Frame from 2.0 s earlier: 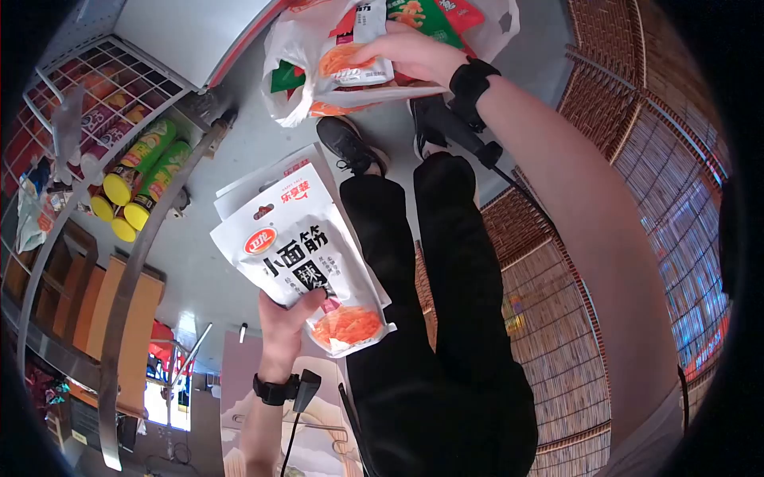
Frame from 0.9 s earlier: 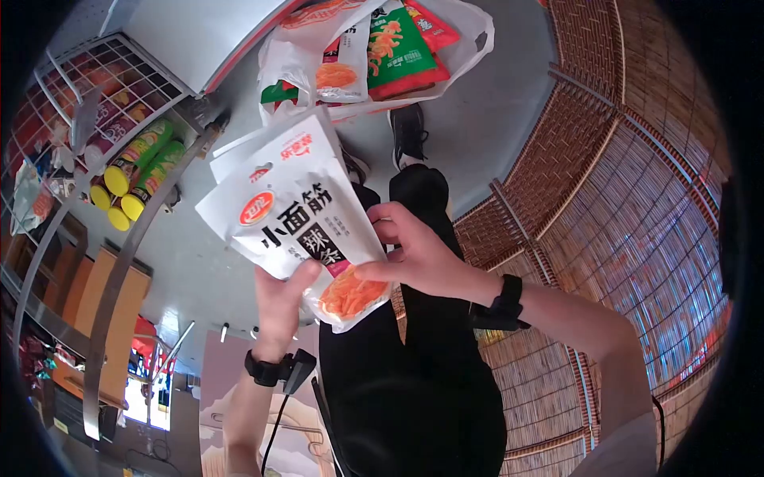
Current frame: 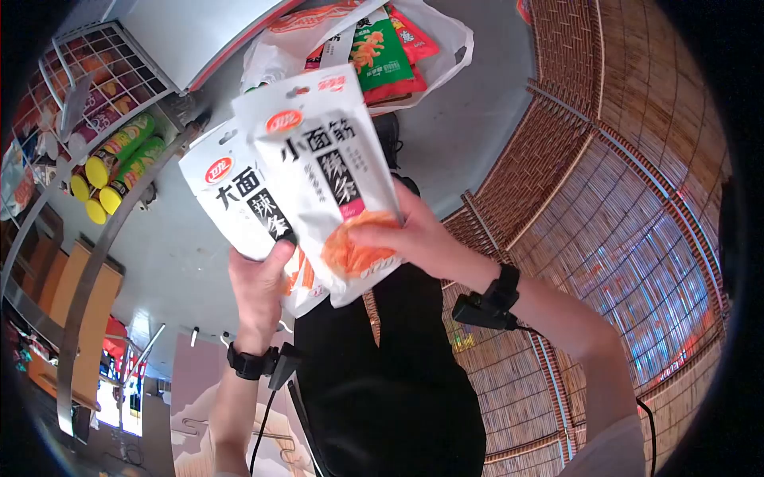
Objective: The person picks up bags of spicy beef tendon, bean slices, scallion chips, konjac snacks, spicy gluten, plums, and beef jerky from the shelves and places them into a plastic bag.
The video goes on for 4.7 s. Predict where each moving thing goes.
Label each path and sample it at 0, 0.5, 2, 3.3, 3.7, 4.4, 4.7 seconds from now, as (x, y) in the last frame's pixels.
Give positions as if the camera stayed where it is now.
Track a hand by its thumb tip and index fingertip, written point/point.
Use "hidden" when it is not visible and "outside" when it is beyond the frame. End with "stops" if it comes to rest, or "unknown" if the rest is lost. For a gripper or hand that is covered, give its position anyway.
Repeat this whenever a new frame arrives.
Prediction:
white plastic shopping bag: (358, 54) (358, 54) (358, 54) (366, 50) (419, 34) (396, 49) (383, 57)
white small spicy gluten packet: (328, 179) (381, 63) (357, 39) stops
white large spicy gluten packet: (248, 209) (273, 214) (294, 192) (467, 73) (472, 82) (392, 46) (397, 39)
white large spicy gluten packet: hidden (292, 129) (226, 123) (421, 135) (406, 122) (288, 128) (305, 164)
left hand: (285, 242)/(270, 214) (290, 239)/(278, 219) (313, 240)/(292, 212) (383, 167)/(373, 139) (368, 161)/(349, 119) (302, 193)/(276, 143) (308, 187)/(294, 147)
right hand: (353, 238)/(346, 188) (389, 65)/(382, 62) (341, 256)/(342, 203) (483, 82)/(479, 72) (488, 88)/(472, 77) (417, 69)/(432, 53) (345, 205)/(326, 156)

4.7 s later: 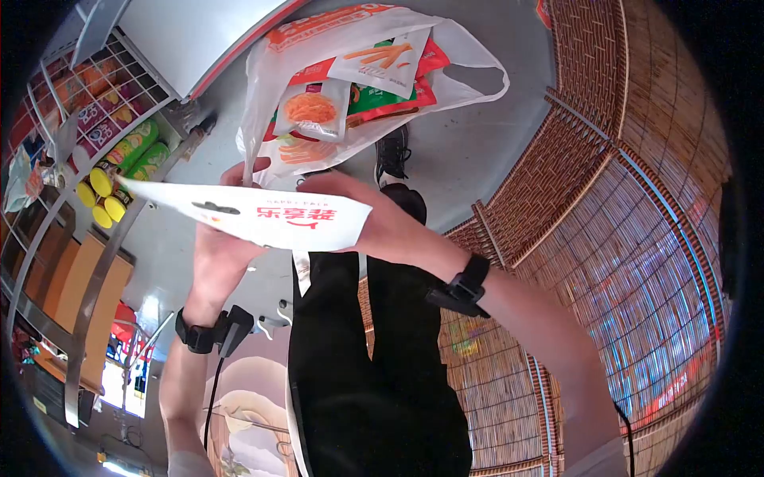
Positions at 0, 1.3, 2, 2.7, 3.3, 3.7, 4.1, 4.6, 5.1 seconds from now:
white plastic shopping bag: (358, 86) (339, 117) (351, 81) (344, 72) stops
white small spicy gluten packet: (313, 107) (318, 110) (316, 81) stops
white large spicy gluten packet: (269, 216) (264, 136) (264, 136) hidden hidden hidden hidden hidden hidden
left hand: (282, 227)/(271, 184) (245, 231)/(246, 180) (238, 178)/(232, 141) outside unknown
right hand: (316, 250)/(306, 189) (322, 142)/(328, 125) (465, 72)/(480, 66) (527, 419)/(551, 355) unknown

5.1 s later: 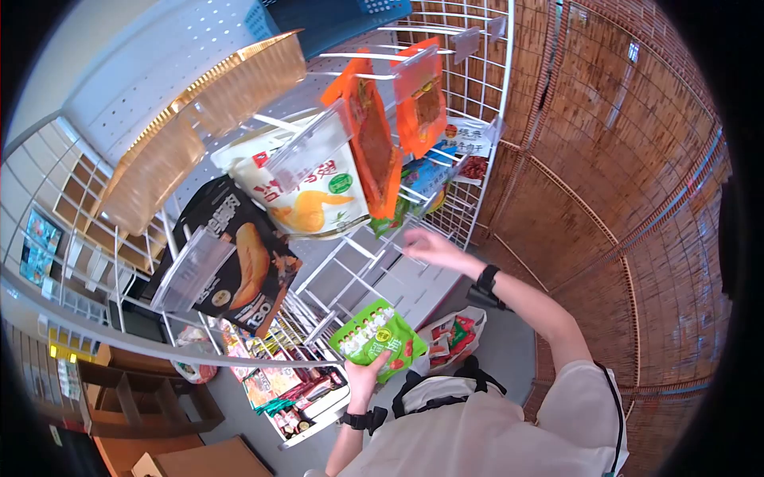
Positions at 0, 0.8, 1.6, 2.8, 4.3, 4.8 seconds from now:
green plum pouch: (378, 340) (343, 381) (382, 365) (432, 392) (438, 363) (452, 320)
green plum pouch: (388, 218) (371, 235) (464, 245) (481, 318) (438, 343) (438, 343)
left hand: (386, 352)/(374, 341) (353, 393)/(339, 383) (392, 380)/(382, 366) (450, 395)/(440, 391) (441, 360)/(438, 358) (435, 366)/(437, 367)
right hand: (406, 254)/(405, 239) (385, 208)/(393, 182) (436, 224)/(434, 215) (485, 326)/(482, 322) (452, 352)/(447, 353) (454, 319)/(454, 321)

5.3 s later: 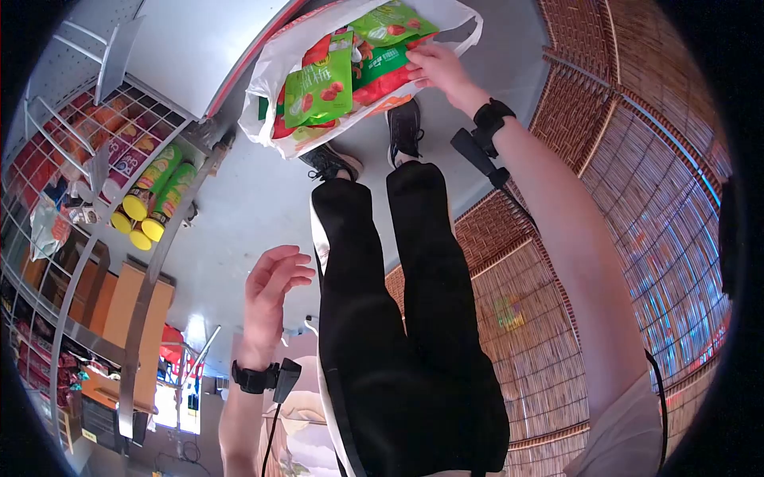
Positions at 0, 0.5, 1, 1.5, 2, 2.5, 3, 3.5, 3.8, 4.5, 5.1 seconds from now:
left hand: (289, 264)/(298, 250) (289, 349)/(294, 328) unknown
right hand: (407, 54)/(407, 56) (447, 165)/(449, 160) (646, 231)/(641, 182) unknown

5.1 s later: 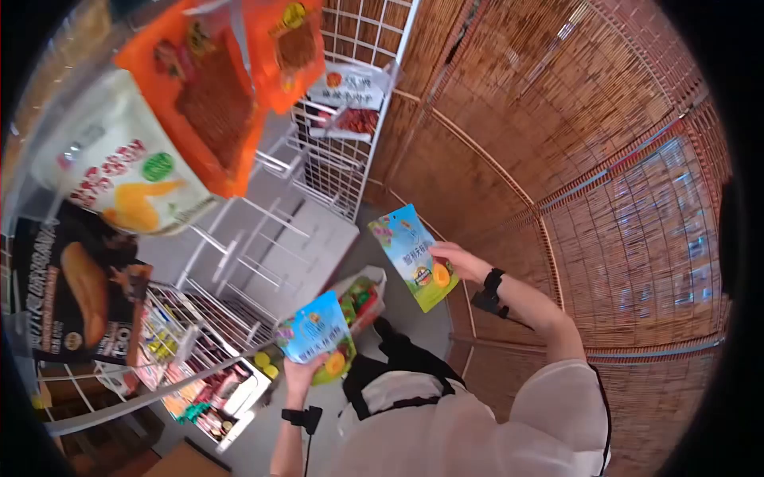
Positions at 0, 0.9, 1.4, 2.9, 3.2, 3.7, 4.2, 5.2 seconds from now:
white plastic shopping bag: (357, 301) (357, 301) (357, 301) (350, 307) (349, 308) (348, 313) (351, 309) (345, 299)
blue prune pouch: (318, 337) (340, 347) (335, 352) (344, 279) stops
blue prune pouch: (414, 256) (350, 300) (327, 311) (332, 295) stops
left hand: (325, 356)/(314, 345) (350, 361)/(339, 355) (344, 361)/(336, 358) (329, 312)/(318, 309) (325, 309)/(325, 311) (321, 310)/(323, 314) (323, 324)/(324, 326) (316, 305)/(315, 305)
right hand: (428, 250)/(422, 253) (357, 299)/(352, 298) (330, 307)/(335, 300) (357, 281)/(357, 282) (351, 281)/(356, 279) (374, 269)/(374, 273) (370, 278)/(369, 279) (366, 273)/(367, 268)

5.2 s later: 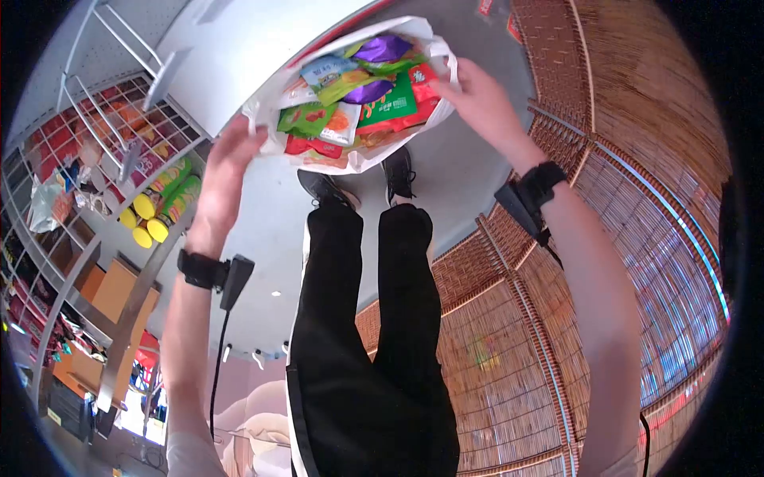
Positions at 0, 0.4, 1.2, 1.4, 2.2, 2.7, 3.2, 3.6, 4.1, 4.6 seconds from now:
white plastic shopping bag: (352, 98) (368, 97) stops
left hand: (255, 136)/(260, 121) (254, 285)/(259, 261) outside outside outside/(182, 465) (102, 474)/(93, 457) unknown
right hand: (437, 83)/(443, 68) (505, 192)/(507, 179) unknown

